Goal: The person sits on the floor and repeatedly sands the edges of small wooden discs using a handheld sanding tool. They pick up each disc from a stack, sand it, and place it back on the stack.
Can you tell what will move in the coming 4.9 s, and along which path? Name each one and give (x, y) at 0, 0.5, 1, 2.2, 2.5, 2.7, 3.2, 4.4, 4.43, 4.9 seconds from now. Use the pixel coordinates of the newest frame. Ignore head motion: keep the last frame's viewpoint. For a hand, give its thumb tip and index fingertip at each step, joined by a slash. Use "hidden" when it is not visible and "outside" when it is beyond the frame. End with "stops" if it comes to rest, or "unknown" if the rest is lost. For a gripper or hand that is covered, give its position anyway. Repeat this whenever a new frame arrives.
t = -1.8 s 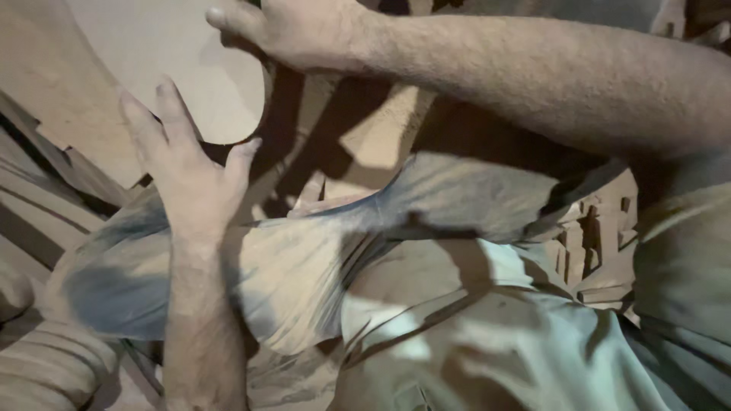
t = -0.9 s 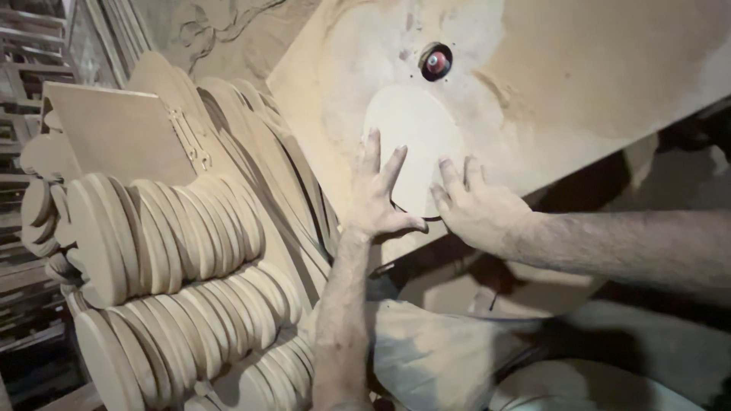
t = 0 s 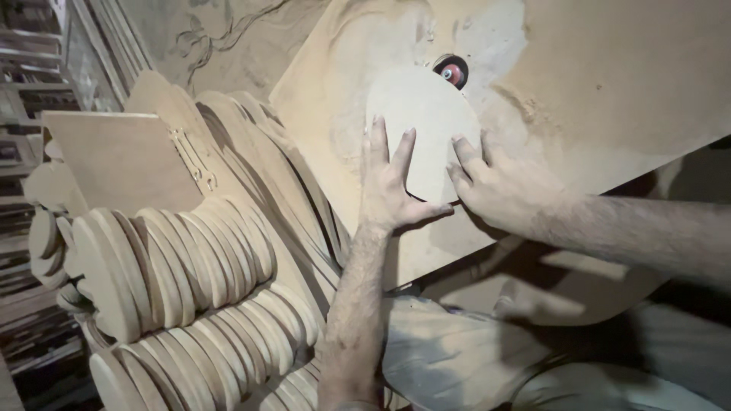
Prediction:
pale oval wooden disc: (423, 135) (415, 127) (409, 116) (401, 134) (414, 132) (416, 131) (417, 130) (413, 133) (412, 133) (407, 133)
left hand: (451, 210)/(408, 129) (455, 178)/(399, 125) (445, 165)/(392, 118) (440, 164)/(389, 134) (444, 174)/(402, 129) (430, 197)/(401, 120) (424, 190)/(398, 109) (437, 158)/(385, 127) (436, 157)/(385, 127) (435, 151)/(383, 127)
right hand: (479, 192)/(458, 155) (480, 180)/(458, 147) (473, 179)/(457, 146) (471, 198)/(453, 164) (464, 202)/(444, 163) (474, 201)/(442, 158) (470, 197)/(450, 158) (477, 195)/(445, 153) (478, 195)/(445, 153) (467, 184)/(442, 144)

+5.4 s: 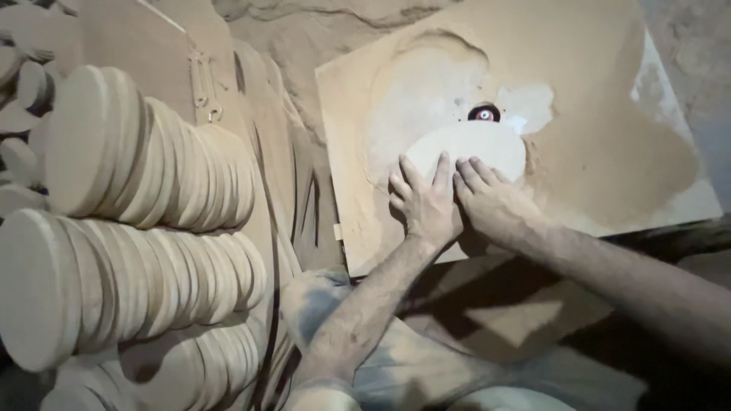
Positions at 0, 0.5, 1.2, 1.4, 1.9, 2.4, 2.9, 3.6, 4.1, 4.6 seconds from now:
pale oval wooden disc: (463, 158) (447, 152) (456, 148) (457, 148) (450, 138) (450, 142) (453, 158) (447, 135) (444, 151) (440, 138)
left hand: (454, 196)/(445, 153) (441, 171)/(428, 147) (453, 203)/(457, 142) (461, 202)/(454, 145) (451, 169)/(443, 134) (458, 178)/(443, 138) (457, 175)/(444, 132) (453, 142)/(433, 116) (456, 158)/(435, 133) (450, 144)/(424, 121)
right hand: (472, 206)/(458, 171) (460, 198)/(450, 168) (462, 194)/(460, 164) (464, 196)/(461, 165) (466, 196)/(462, 167) (475, 199)/(469, 165) (483, 208)/(482, 176) (480, 199)/(471, 170) (477, 216)/(473, 188) (476, 199)/(470, 172)

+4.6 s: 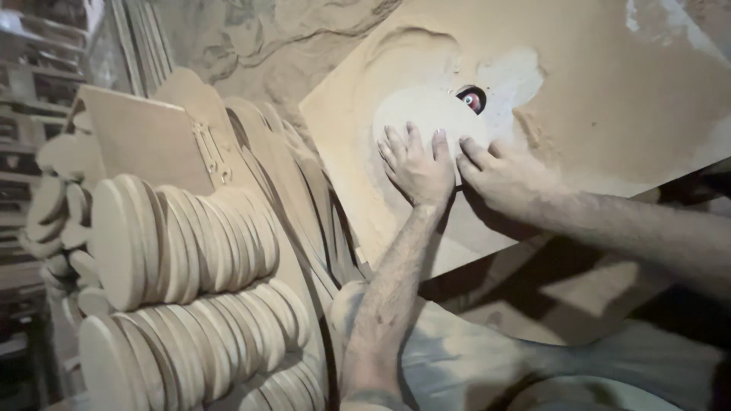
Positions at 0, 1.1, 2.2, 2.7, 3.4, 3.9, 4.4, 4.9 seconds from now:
pale oval wooden disc: (429, 135) (441, 138) (443, 135) (442, 141) (442, 130) (440, 145) (439, 142) (434, 137)
left hand: (444, 136)/(412, 122) (432, 187)/(428, 106) (452, 152)/(412, 132) (466, 180)/(417, 132) (458, 171)/(403, 142) (433, 166)/(412, 123) (432, 164)/(412, 132) (430, 158)/(409, 129)
right hand: (485, 185)/(471, 159) (476, 181)/(471, 156) (476, 183)/(468, 159) (482, 181)/(469, 150) (424, 130)/(416, 115) (410, 121)/(408, 97) (406, 118)/(401, 96) (405, 105)/(396, 86)

